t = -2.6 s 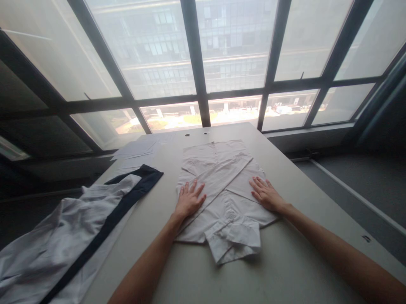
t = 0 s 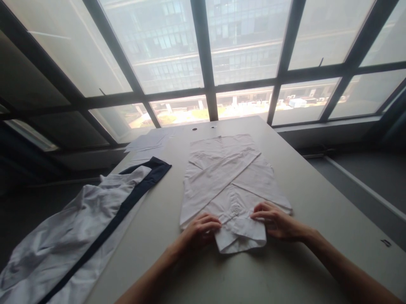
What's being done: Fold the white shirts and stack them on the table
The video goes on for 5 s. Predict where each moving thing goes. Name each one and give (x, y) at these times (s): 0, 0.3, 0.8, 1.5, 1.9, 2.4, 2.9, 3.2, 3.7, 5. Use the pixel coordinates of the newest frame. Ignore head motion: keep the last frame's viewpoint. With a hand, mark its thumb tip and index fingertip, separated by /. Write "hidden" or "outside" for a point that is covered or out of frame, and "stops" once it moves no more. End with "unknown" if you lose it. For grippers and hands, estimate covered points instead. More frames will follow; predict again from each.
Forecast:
left hand: (218, 237)/(224, 231) (218, 233)/(222, 232) (217, 231)/(221, 231) (215, 225)/(219, 223) (211, 218)/(212, 205) (211, 217)/(213, 205) (212, 217)/(217, 213) (213, 218)/(218, 214) (213, 217)/(217, 211) (219, 228)/(226, 213)
right hand: (265, 228)/(250, 220) (259, 229)/(250, 224) (259, 227)/(250, 222) (260, 219)/(251, 216) (258, 210)/(254, 203) (257, 208)/(258, 209) (257, 213)/(252, 206) (258, 210)/(252, 203) (258, 212)/(254, 211) (263, 208)/(250, 198)

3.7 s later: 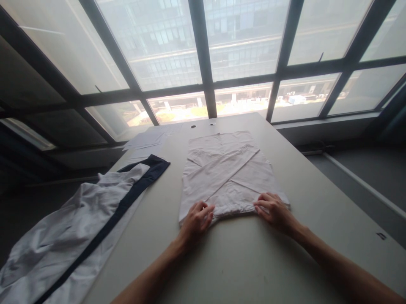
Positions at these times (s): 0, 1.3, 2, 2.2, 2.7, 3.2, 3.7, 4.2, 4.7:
left hand: (211, 213)/(216, 207) (218, 224)/(224, 209) (217, 222)/(223, 208) (222, 213)/(228, 198) (234, 212)/(238, 196) (232, 212)/(229, 194) stops
right hand: (257, 207)/(252, 207) (261, 204)/(248, 194) (261, 205)/(252, 193) (253, 202)/(244, 187) (236, 212)/(231, 195) (235, 213)/(232, 196) (235, 213)/(230, 197) (235, 212)/(231, 197) (242, 209)/(244, 191)

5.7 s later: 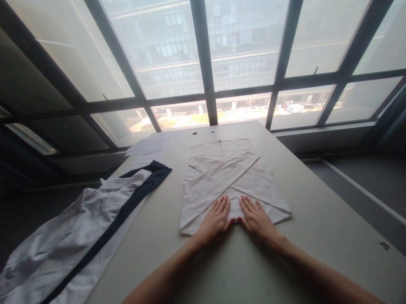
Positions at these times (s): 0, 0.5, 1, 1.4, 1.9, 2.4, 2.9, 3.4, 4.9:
white collared shirt: (230, 182) (229, 182) (230, 182) (230, 182) (230, 183) (229, 185) (234, 189) (238, 187) (242, 194)
left hand: (234, 220)/(231, 202) (235, 220)/(232, 201) (234, 220)/(231, 202) (235, 219)/(234, 201) (195, 196)/(199, 192) (202, 206)/(203, 203) (241, 244)/(245, 226) (179, 192)/(182, 188) (169, 231)/(171, 232)

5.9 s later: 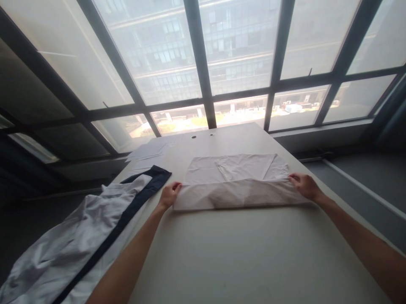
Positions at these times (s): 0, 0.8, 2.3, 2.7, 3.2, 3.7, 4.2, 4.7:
white collared shirt: (237, 182) (237, 182) (238, 182) (233, 188) (227, 190) stops
left hand: (183, 184)/(182, 186) (235, 195)/(237, 184) (188, 199)/(186, 189) (180, 215)/(177, 203) (230, 202)/(235, 189) (234, 203)/(234, 189) stops
right hand: (289, 178)/(287, 178) (242, 193)/(238, 183) (240, 198)/(237, 187) (237, 206)/(232, 193) (236, 205)/(232, 191) (254, 205)/(249, 190) (292, 186)/(291, 172) (234, 204)/(233, 190)

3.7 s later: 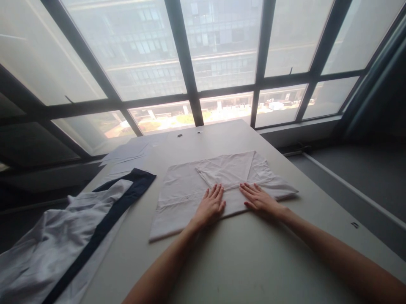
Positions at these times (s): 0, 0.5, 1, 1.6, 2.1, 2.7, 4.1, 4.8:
right hand: (244, 203)/(239, 189) (278, 182)/(277, 168) (224, 204)/(222, 189) stops

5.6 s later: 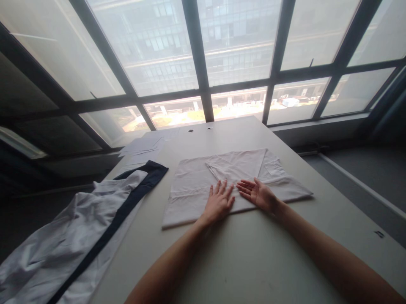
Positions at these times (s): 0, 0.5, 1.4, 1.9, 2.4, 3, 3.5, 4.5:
right hand: (253, 178)/(237, 181) (296, 174)/(283, 173) (239, 203)/(234, 191) (239, 204)/(234, 191) unknown

